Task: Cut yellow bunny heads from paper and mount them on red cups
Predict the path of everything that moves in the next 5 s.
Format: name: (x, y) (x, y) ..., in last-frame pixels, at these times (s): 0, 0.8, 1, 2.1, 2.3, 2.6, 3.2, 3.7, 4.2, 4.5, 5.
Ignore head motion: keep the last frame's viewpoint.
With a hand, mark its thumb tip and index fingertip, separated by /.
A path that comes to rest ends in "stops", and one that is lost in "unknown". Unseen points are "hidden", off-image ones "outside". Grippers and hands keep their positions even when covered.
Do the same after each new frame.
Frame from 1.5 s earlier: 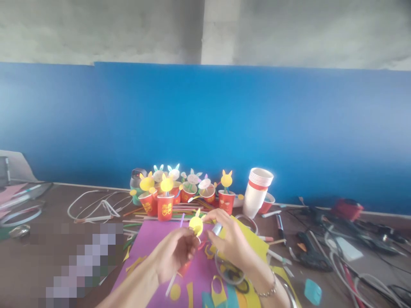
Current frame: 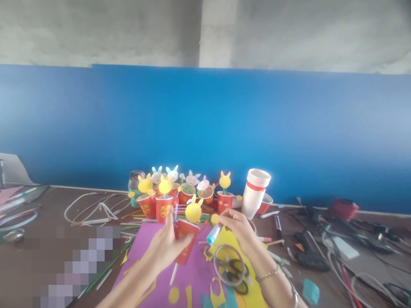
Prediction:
red cup with yellow bunny head: (186, 241) (194, 244) (195, 244) (196, 245) (196, 245) (196, 243) (199, 245) (190, 250) (190, 256) (187, 254) (187, 254)
thin roll of tape: (229, 264) (229, 264) (229, 264) (229, 264) (229, 264) (229, 264) (229, 264) (229, 264) (213, 237) (204, 223) (201, 222)
small yellow paper circle: (215, 219) (216, 217) (216, 218) (217, 219) (217, 219) (216, 216) (216, 214) (207, 226) (206, 229) hidden hidden
left hand: (191, 233)/(178, 211) (198, 233)/(189, 214) (198, 233)/(189, 214) (200, 235)/(193, 222) (200, 236)/(193, 222) (199, 234)/(192, 214) (202, 240)/(196, 223) (193, 239)/(177, 217) (191, 233)/(183, 209) (198, 236)/(201, 218) (195, 228)/(193, 210)
right hand: (218, 218)/(221, 222) (219, 216)/(222, 221) (220, 217)/(224, 221) (217, 217)/(224, 209) (217, 218)/(225, 210) (216, 213)/(220, 205) (214, 214)/(213, 216) (230, 252)/(236, 258) (226, 245)/(225, 252) (212, 232)/(204, 233) (207, 239)/(203, 243)

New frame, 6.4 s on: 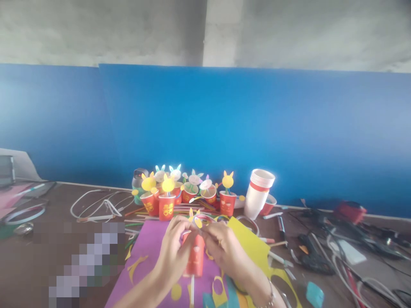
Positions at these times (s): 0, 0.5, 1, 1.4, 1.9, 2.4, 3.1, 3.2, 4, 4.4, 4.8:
thin roll of tape: (201, 225) (216, 216) (223, 238) (231, 260) (231, 260) (231, 260) (231, 260) (231, 260) hidden hidden hidden
small yellow paper circle: (176, 293) (176, 293) (176, 293) (176, 293) (176, 293) (176, 293) hidden hidden (198, 228) stops
left hand: (194, 230)/(196, 236) (186, 223)/(187, 228) (186, 214)/(184, 220) (186, 214)/(184, 217) (186, 214)/(184, 219) (186, 214)/(184, 218) (186, 214)/(184, 219) (186, 215)/(184, 220) (197, 226)/(194, 231) stops
right hand: (203, 232)/(213, 247) (218, 219)/(223, 236) unknown

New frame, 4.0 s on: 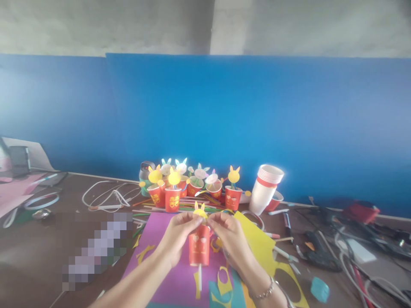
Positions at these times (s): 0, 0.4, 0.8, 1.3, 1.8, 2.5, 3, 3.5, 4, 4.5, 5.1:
left hand: (204, 219)/(201, 223) (203, 218)/(201, 221) (203, 218)/(200, 222) (204, 218)/(202, 221) (203, 219)/(201, 223) (204, 220)/(198, 213) (209, 221)/(206, 231) (207, 221)/(205, 230) (207, 224)/(206, 230) (202, 223)/(202, 230) (201, 227)/(204, 233)
right hand: (207, 218)/(207, 221) (206, 218)/(207, 223) (208, 218)/(208, 224) (210, 218)/(209, 221) (208, 219)/(207, 223) (205, 220)/(205, 229) (208, 217)/(206, 227) (209, 215)/(207, 226) (209, 215)/(208, 225) (211, 220)/(206, 221) (208, 222)/(204, 229)

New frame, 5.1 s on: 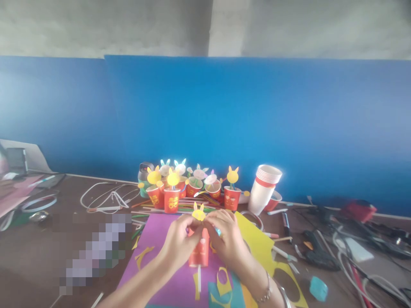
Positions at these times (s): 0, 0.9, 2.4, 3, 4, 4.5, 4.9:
red cup with yellow bunny head: (199, 247) (199, 247) (199, 247) (204, 263) (204, 264) (201, 266) (196, 259)
small yellow paper circle: hidden hidden (217, 208) (203, 218) (201, 221) (198, 220) (193, 214)
left hand: (200, 227)/(203, 234) (195, 221)/(198, 225) (187, 218)/(181, 224) (204, 228)/(201, 229) (208, 220)/(201, 230) (204, 217)/(200, 232) (198, 213)/(195, 228)
right hand: (207, 223)/(203, 230) (222, 223)/(223, 233) (220, 207)/(219, 212) (207, 215)/(205, 224) (203, 221)/(203, 228) (206, 221)/(207, 232) (206, 253)/(212, 262)

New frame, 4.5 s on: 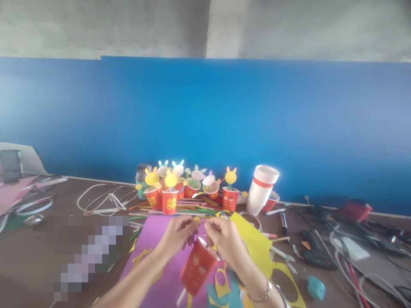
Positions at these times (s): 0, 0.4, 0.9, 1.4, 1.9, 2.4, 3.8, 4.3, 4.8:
red cup with yellow bunny head: (198, 268) (194, 261) (205, 244) (203, 230) (211, 231) (213, 236) (198, 221) stops
thin roll of tape: (235, 254) (235, 254) (235, 254) (235, 254) (235, 254) (235, 254) (235, 254) (244, 242) (251, 240)
small yellow paper circle: (196, 221) (191, 215) (195, 205) (180, 203) (186, 206) (186, 211) (176, 198) (173, 199) (179, 193)
small yellow paper circle: hidden hidden hidden (221, 202) (225, 201) (223, 201) (211, 192) (206, 189) (215, 195)
left hand: (201, 218)/(198, 234) (196, 214)/(193, 229) (210, 233)/(209, 226) (209, 233)/(210, 215) (190, 208)/(190, 209) (190, 211)/(186, 216) (200, 221)/(198, 205) stops
right hand: (204, 222)/(205, 233) (204, 254)/(210, 263) (215, 234)/(215, 241) (218, 208)/(222, 204) (206, 224)/(208, 211) (209, 227)/(204, 215) (225, 236)/(221, 231) (244, 227)/(240, 228) (201, 253)/(207, 258)

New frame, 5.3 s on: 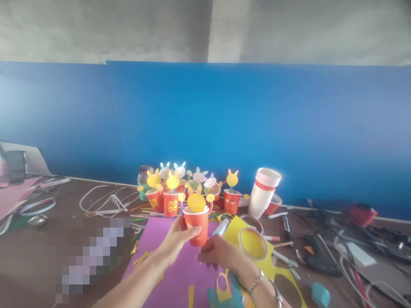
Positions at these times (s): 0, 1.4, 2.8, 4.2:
red cup with yellow bunny head: (196, 226) (199, 228) (209, 248) (185, 212)
small yellow paper circle: (181, 197) (174, 204) (190, 213) (157, 202)
small yellow paper circle: (210, 198) (217, 199) hidden (199, 184)
black-handled scissors: (242, 271) (242, 271) (242, 271) (221, 257)
left hand: (201, 227)/(201, 215) (204, 228)/(204, 212) (214, 257)/(217, 234) (190, 210)/(187, 199)
right hand: (202, 259)/(206, 265) (203, 256)/(208, 263) (224, 212)/(231, 218) (235, 267)/(226, 263)

